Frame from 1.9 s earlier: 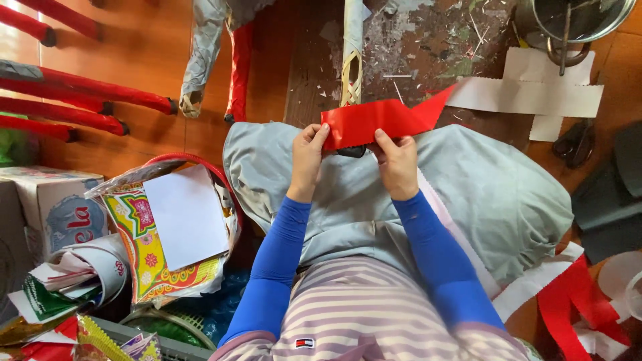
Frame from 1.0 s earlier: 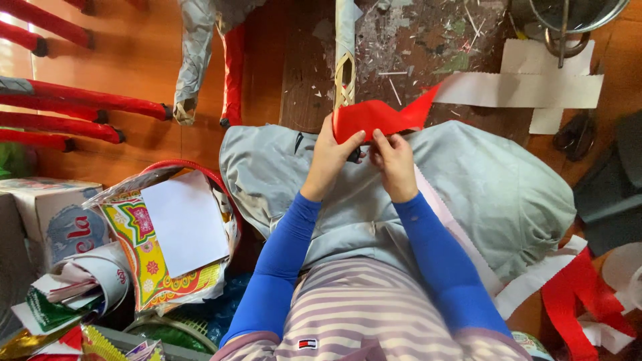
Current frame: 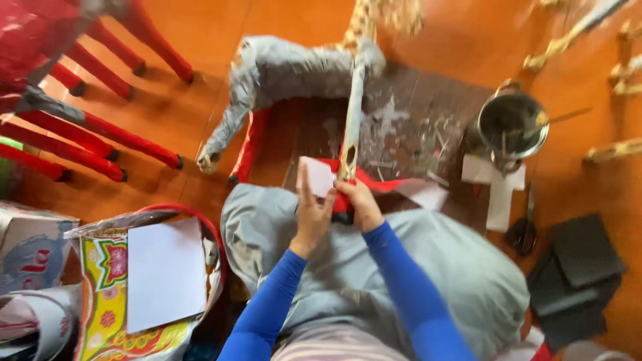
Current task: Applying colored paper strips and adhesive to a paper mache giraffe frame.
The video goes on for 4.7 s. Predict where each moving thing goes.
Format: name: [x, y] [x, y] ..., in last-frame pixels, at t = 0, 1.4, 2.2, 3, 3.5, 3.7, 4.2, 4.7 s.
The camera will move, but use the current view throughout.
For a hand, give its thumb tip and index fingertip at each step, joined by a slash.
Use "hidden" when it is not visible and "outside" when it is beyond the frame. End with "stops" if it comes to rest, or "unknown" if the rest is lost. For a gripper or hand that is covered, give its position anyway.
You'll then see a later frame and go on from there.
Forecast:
paper mache giraffe frame: [306, 72] [295, 69] [315, 93] [310, 89] [307, 92] [310, 91] stops
red paper strip with white back: [376, 186] [388, 163] [315, 143] [381, 156] [317, 166] [329, 165] [370, 136] [372, 145]
left hand: [331, 185]/[301, 161] [356, 186]/[334, 162] [316, 147]/[288, 123] [347, 178]/[330, 158] [346, 188]/[329, 158] [354, 196]/[322, 153] [354, 146]/[346, 124] [351, 163]/[339, 147]
right hand: [336, 181]/[331, 175] [417, 197]/[408, 206] [336, 167]/[337, 166] [347, 186]/[344, 198] [343, 155]/[332, 159] [345, 153]/[334, 156] [357, 158]/[352, 157] [360, 166]/[352, 175]

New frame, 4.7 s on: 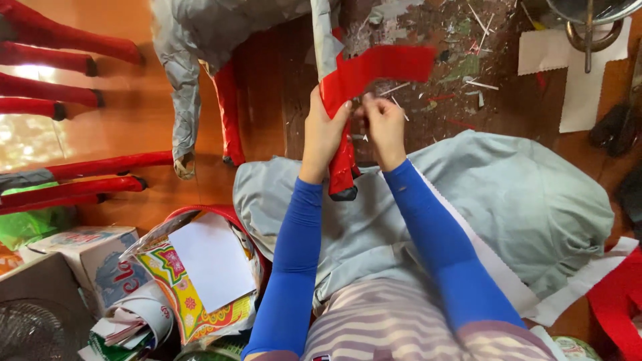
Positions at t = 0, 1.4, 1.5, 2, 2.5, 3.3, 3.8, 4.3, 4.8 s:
paper mache giraffe frame: [256, 18] [258, 9] [253, 5] [255, 3] [234, 6] [247, 9] [249, 13] [252, 7] [253, 6]
red paper strip with white back: [371, 68] [337, 54] [333, 50] [299, 41] [317, 33] [319, 35] [317, 39] [320, 30] [335, 50]
glue applicator stick: [589, 36] [589, 36] [589, 36] [589, 36] outside [510, 9] [346, 55] [598, 9] [593, 47]
left hand: [347, 104]/[329, 85] [341, 73]/[321, 55] [339, 73]/[320, 54] [308, 45]/[250, 23] [299, 15]/outside [307, 19]/outside [313, 49]/outside [325, 30]/outside outside
right hand: [366, 97]/[360, 112] [348, 69]/[350, 84] [359, 69]/[352, 88] [322, 20]/[313, 30] [572, 32]/[596, 10] [505, 69]/[489, 73] [385, 87]/[377, 75] [579, 47]/[568, 37] [357, 70]/[352, 80]

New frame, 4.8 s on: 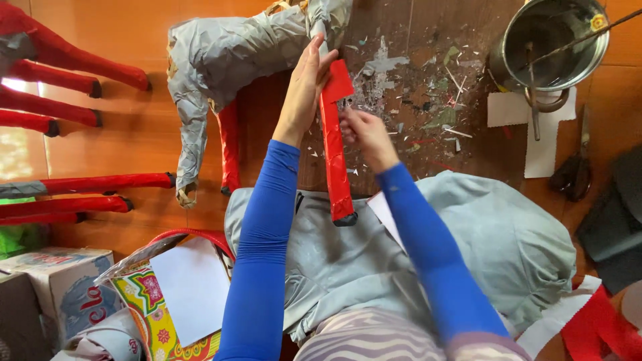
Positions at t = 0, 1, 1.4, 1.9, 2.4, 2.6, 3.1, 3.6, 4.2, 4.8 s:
paper mache giraffe frame: [256, 48] [253, 54] [262, 56] [294, 57] [330, 124] [330, 124] [331, 131] [306, 152] stops
red paper strip with white back: [333, 95] [324, 112] [335, 135] [425, 111] [494, 106] stops
left hand: [310, 49]/[319, 33] [328, 125]/[287, 92] [190, 226]/[199, 212] [236, 172]/[230, 163] [325, 198]/[338, 191] [341, 182]/[344, 171] [348, 187]/[348, 178] [342, 220]/[339, 208] [373, 247]/[373, 232] [382, 252]/[383, 237]
right hand: [348, 110]/[343, 119] [315, 76]/[311, 79] [344, 95]/[323, 99] [472, 163]/[439, 154] [466, 219]/[467, 218] [398, 195]/[387, 197] [374, 199]/[370, 178] [617, 234]/[619, 243] [620, 210]/outside outside

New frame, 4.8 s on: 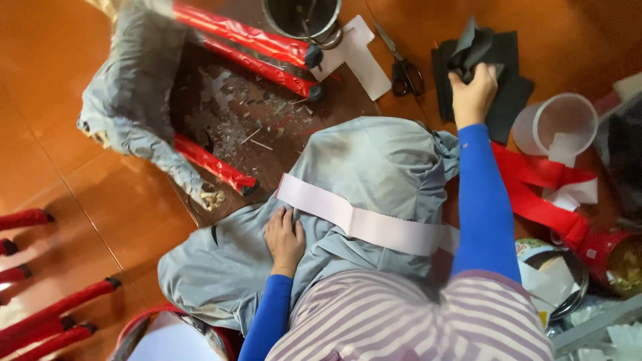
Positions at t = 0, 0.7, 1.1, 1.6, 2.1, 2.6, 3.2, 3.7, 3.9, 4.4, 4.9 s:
paper mache giraffe frame: [135, 85] [135, 85] [135, 85] [135, 85] [135, 85] [135, 85] [135, 85] [150, 130] [152, 129] [167, 146] [172, 145]
black paper sheet: [471, 52] [295, 201] [308, 226] [283, 207] [246, 170] [256, 189] [225, 190] [214, 196] [213, 194] [228, 189] [248, 181]
black paper sheet: [480, 45] [353, 144] [450, 87] [361, 88] stops
left hand: [298, 221]/[290, 209] [272, 216]/[279, 205] [286, 231]/[293, 224] [258, 213]/[270, 207] [251, 215]/[255, 199] [243, 206]/[253, 195] [214, 205]/[232, 187] [238, 198]/[233, 185] [233, 191]/[232, 179] [220, 180]/[219, 170] [228, 181]/[223, 169]
right hand: [451, 75]/[469, 71] [389, 136]/[400, 129] [483, 94]/[512, 78] [292, 190]/[290, 177] [262, 188]/[253, 186] [271, 175]/[275, 147] [244, 205]/[235, 206] [216, 192]/[216, 184] [211, 188]/[207, 177] [211, 183]/[206, 167] [258, 170]/[248, 148]

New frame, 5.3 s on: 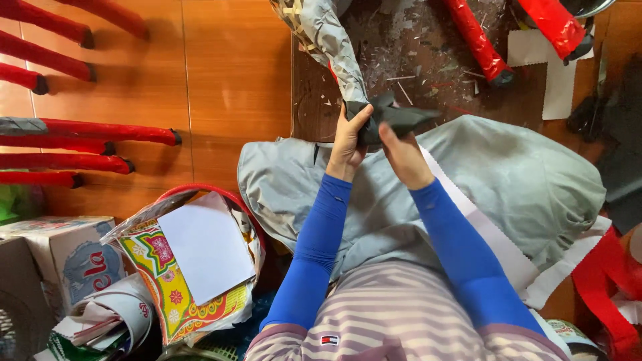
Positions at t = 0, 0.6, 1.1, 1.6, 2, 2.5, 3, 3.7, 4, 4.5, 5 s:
paper mache giraffe frame: [326, 30] [331, 29] [331, 41] outside outside outside outside [341, 22] stops
red paper strip with white back: [476, 221] [476, 221] [476, 221] [444, 178] outside outside outside [394, 117] [383, 118] [413, 116] [420, 118]
black paper sheet: [386, 118] [368, 135] [368, 121] [351, 119] [341, 117] [352, 113] [360, 114] [370, 144] stops
left hand: [369, 108]/[360, 92] [352, 114]/[370, 96] [375, 109]/[372, 101] [353, 107]/[356, 105] [341, 111]/[348, 94] [357, 106]/[361, 91] [366, 100]/[367, 86] [305, 108]/[331, 104] [346, 126]/[345, 121] [343, 123]/[347, 117] [343, 128]/[341, 116]
right hand: [384, 125]/[381, 105] [339, 98]/[356, 45] [384, 69]/[395, 35] [434, 148]/[443, 131] outside outside [633, 14]/outside [359, 142]/[336, 122] [364, 147]/[353, 121] [392, 120]/[396, 116] [391, 121]/[400, 119]

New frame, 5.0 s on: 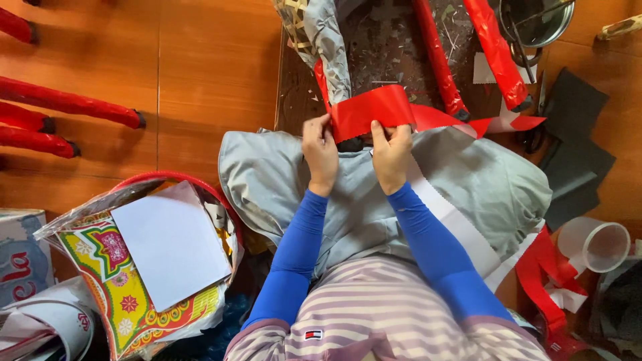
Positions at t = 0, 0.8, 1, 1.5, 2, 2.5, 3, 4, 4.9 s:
paper mache giraffe frame: [326, 25] outside outside outside outside outside [324, 44] [326, 54] [328, 34]
red paper strip with white back: [416, 115] [431, 107] [430, 101] [412, 133] [289, 87] [351, 92] [421, 99] [402, 101] [363, 85]
black paper sheet: [350, 144] [352, 145] [352, 145] [354, 145] [351, 150] [348, 155] [348, 173] [351, 177] [345, 174]
left hand: [326, 129]/[325, 116] [357, 124]/[348, 103] [345, 119]/[344, 106] [347, 131]/[328, 103] [276, 80]/[231, 61] [343, 118]/[332, 101] [350, 142]/[330, 119] [353, 142]/[344, 123] [352, 113]/[321, 82]
right hand: [375, 123]/[382, 122] [359, 139]/[357, 119] [338, 125]/[364, 89] [334, 108]/[325, 107] [330, 127]/[354, 91] [362, 110]/[357, 101] [453, 103]/[441, 99] [329, 128]/[341, 128] [361, 109]/[354, 106]

